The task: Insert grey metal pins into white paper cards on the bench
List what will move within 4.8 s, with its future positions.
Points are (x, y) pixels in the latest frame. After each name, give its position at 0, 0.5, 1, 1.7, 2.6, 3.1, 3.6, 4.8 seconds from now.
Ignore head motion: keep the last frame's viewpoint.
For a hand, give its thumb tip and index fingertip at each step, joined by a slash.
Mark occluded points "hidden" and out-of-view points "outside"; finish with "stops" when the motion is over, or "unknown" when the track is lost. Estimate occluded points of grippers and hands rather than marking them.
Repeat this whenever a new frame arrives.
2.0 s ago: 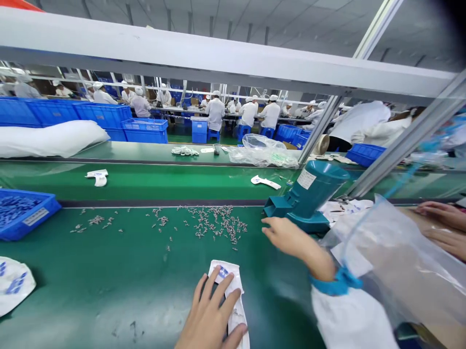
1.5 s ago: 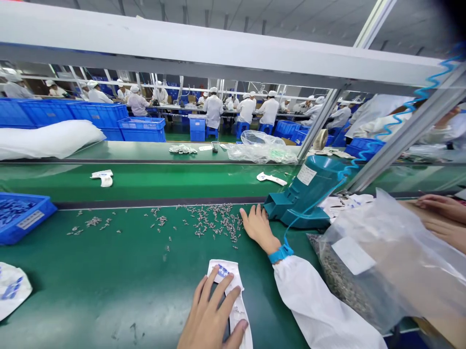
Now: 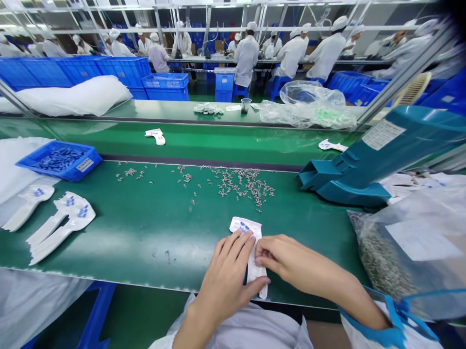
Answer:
white card with blue markings: (254, 254) (253, 255) (246, 247) (246, 244) (243, 245) (236, 231) (349, 150) (349, 150)
white card with blue markings: (67, 228) (67, 228) (67, 228) (67, 228) (67, 228) (67, 228) (67, 228) (251, 250)
small grey metal pin: hidden hidden (256, 211) (245, 249) (249, 252) hidden hidden hidden
left hand: (268, 283)/(258, 240) (269, 282)/(258, 238) (257, 266)/(246, 231) (243, 255)/(245, 255) (260, 269)/(247, 233) (251, 266)/(243, 232) (156, 239)/(151, 222) (240, 260)/(249, 244)
right hand: (260, 259)/(268, 269) (260, 257)/(261, 258) (261, 214)/(257, 213) (245, 247)/(247, 255) (249, 250)/(253, 241) (243, 238)/(240, 239) (256, 157)/(253, 157) (275, 198)/(272, 200)

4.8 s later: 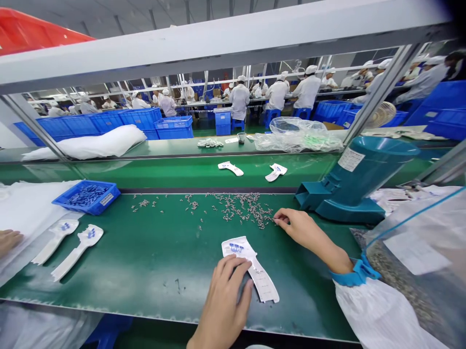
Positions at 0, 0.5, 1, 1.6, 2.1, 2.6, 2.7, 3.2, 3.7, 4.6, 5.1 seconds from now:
tangled grey metal pins: (275, 219) (258, 231) (259, 235) (256, 232) (255, 232) (257, 237) (258, 238) (257, 231) (260, 232) (258, 232) (255, 230)
left hand: (247, 284)/(255, 266) (256, 241)/(257, 235) (255, 238)/(258, 240) (251, 233)/(254, 237) (250, 233)/(255, 234) (251, 235)/(256, 240) (248, 233)/(253, 239) (256, 237)/(257, 230) (258, 236)/(260, 236) (258, 236)/(257, 233) (251, 232)/(254, 234)
right hand: (277, 220)/(275, 223) (258, 235)/(258, 231) (260, 237)/(258, 232) (257, 234)/(256, 234) (257, 234)/(256, 236) (259, 237)/(259, 238) (260, 238)/(260, 238) (258, 232)/(258, 233) stops

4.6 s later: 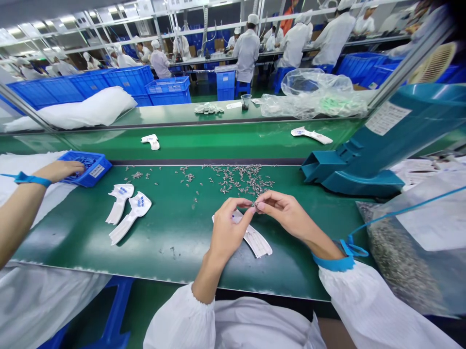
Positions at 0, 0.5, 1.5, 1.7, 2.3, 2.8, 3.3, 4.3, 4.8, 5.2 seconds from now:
white card with blue markings: (251, 236) (251, 236) (251, 236) (251, 236) (251, 236) (251, 236) (251, 236) (245, 234) (235, 235) (237, 235)
tangled grey metal pins: (254, 206) (252, 203) (254, 203) (254, 203) (252, 203) (251, 203) (250, 202) (465, 67) hidden hidden
small grey metal pin: hidden hidden hidden hidden hidden hidden hidden hidden (275, 197) (246, 228)
left hand: (254, 209)/(253, 206) (247, 205)/(250, 207) (252, 207)/(254, 205) (255, 207)/(254, 206) (250, 204)/(251, 204) (249, 203)/(249, 203) (247, 203)/(250, 204) (245, 233)/(253, 226) (236, 238)/(246, 232) (243, 235)/(247, 232)
right hand: (257, 205)/(257, 207) (255, 204)/(254, 206) (258, 204)/(255, 204) (258, 204)/(256, 206) (257, 205)/(256, 207) (254, 207)/(251, 206) (255, 204)/(252, 205) (444, 65)/(438, 84) (277, 198)/(275, 199) (244, 227)/(239, 221)

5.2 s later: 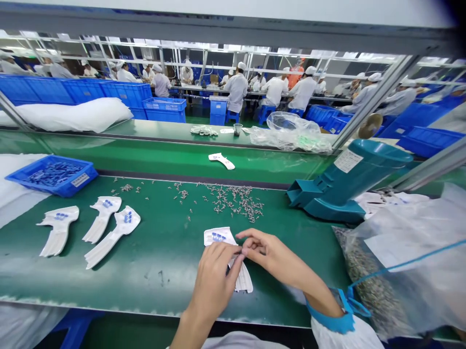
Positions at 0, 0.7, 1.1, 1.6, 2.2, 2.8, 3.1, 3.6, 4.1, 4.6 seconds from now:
small grey metal pin: hidden hidden hidden hidden (192, 216) (229, 252) (228, 250) (235, 253) (237, 260) (243, 264)
left hand: (240, 257)/(243, 254) (244, 278)/(229, 244) (244, 279)/(228, 244) (245, 280)/(231, 245) (185, 222)/(193, 220) (229, 251)/(232, 253) (230, 248)/(231, 250) (236, 259)/(238, 248) (234, 268)/(240, 262) (235, 274)/(239, 258)
right hand: (242, 249)/(235, 242) (237, 258)/(222, 248) (238, 260)/(227, 256) (234, 260)/(224, 250) (238, 246)/(233, 246) (229, 254)/(229, 258) (228, 252)/(230, 253) (241, 255)/(235, 257) (239, 262)/(239, 265) (242, 262)/(245, 267)

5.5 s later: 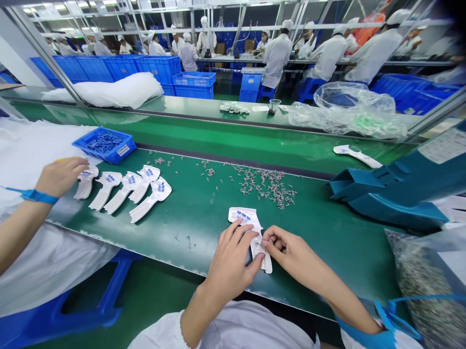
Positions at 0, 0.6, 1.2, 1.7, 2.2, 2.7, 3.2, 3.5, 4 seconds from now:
white card with blue markings: (256, 238) (253, 232) (270, 150) (351, 144) stops
white card with blue markings: (153, 198) (153, 198) (153, 198) (156, 204) (234, 223) (246, 222) (244, 221) (251, 229) (255, 241)
small grey metal pin: hidden hidden hidden hidden (295, 180) (262, 236) (261, 233) (266, 234) (258, 244)
left hand: (261, 255)/(261, 238) (251, 247)/(261, 238) (165, 209)/(170, 203) (154, 217)/(152, 212) (231, 244)/(236, 237) (256, 239)/(264, 240) (258, 239)/(261, 237) (262, 247)/(257, 222) (270, 262)/(263, 234)
right hand: (262, 240)/(265, 245) (254, 239)/(251, 237) (274, 163)/(269, 166) (302, 177)/(298, 174) (298, 183)/(293, 183) (261, 239)/(263, 237) (264, 230)/(261, 236) (270, 230)/(268, 239) (262, 241)/(263, 252)

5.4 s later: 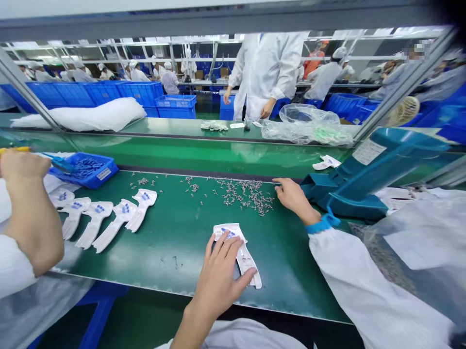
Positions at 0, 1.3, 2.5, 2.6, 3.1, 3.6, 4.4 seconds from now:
white card with blue markings: (240, 252) (234, 250) (227, 253) (225, 252) (237, 170) (274, 153) (274, 153)
white card with blue markings: (141, 208) (141, 208) (141, 208) (141, 208) (141, 208) (157, 214) hidden
left hand: (251, 270)/(247, 244) (256, 270)/(247, 246) (255, 273)/(246, 246) (254, 273)/(246, 246) (144, 222)/(133, 213) (158, 227)/(157, 225) unknown
right hand: (277, 189)/(272, 183) (250, 253)/(251, 265) (244, 257)/(241, 258) (242, 257)/(238, 256) (248, 178)/(247, 181) (265, 183)/(259, 181) (266, 199)/(264, 198)

